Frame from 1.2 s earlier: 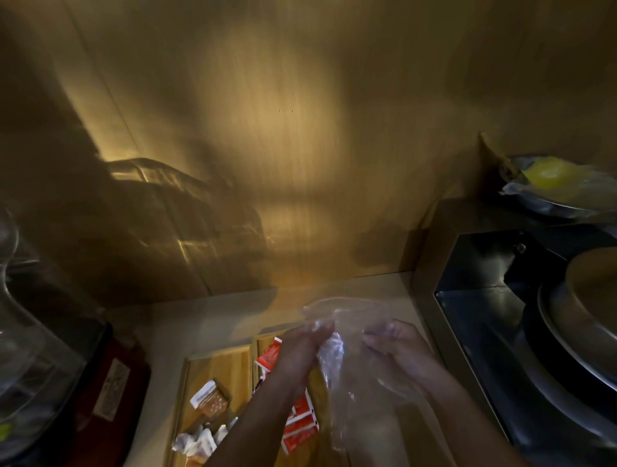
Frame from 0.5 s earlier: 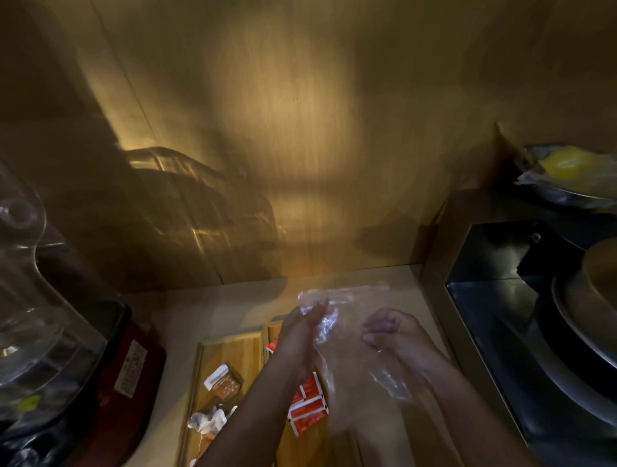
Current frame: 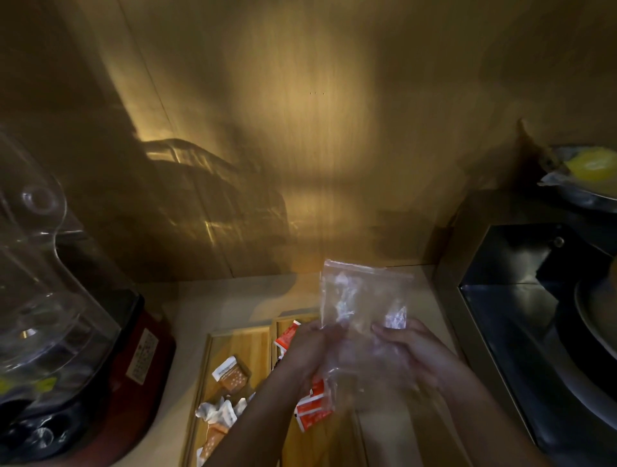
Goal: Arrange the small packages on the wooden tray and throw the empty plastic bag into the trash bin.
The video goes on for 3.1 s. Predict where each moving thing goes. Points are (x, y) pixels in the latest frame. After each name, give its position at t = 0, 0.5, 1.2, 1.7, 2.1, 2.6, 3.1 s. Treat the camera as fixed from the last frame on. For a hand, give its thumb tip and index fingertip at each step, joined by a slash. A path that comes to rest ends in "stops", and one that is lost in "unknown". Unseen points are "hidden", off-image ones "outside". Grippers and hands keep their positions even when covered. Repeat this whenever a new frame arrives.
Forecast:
clear plastic bag: (364, 332) (370, 353) (365, 352) (340, 352) (288, 364) outside outside
left hand: (349, 328)/(353, 331) (336, 334)/(351, 331) (348, 374)/(352, 358) (322, 369)/(318, 352) (273, 385)/(269, 369) outside outside
right hand: (371, 327)/(364, 325) (391, 343)/(374, 327) (389, 324)/(378, 306) (368, 325)/(351, 324) (311, 377)/(316, 334) outside/(175, 454) outside

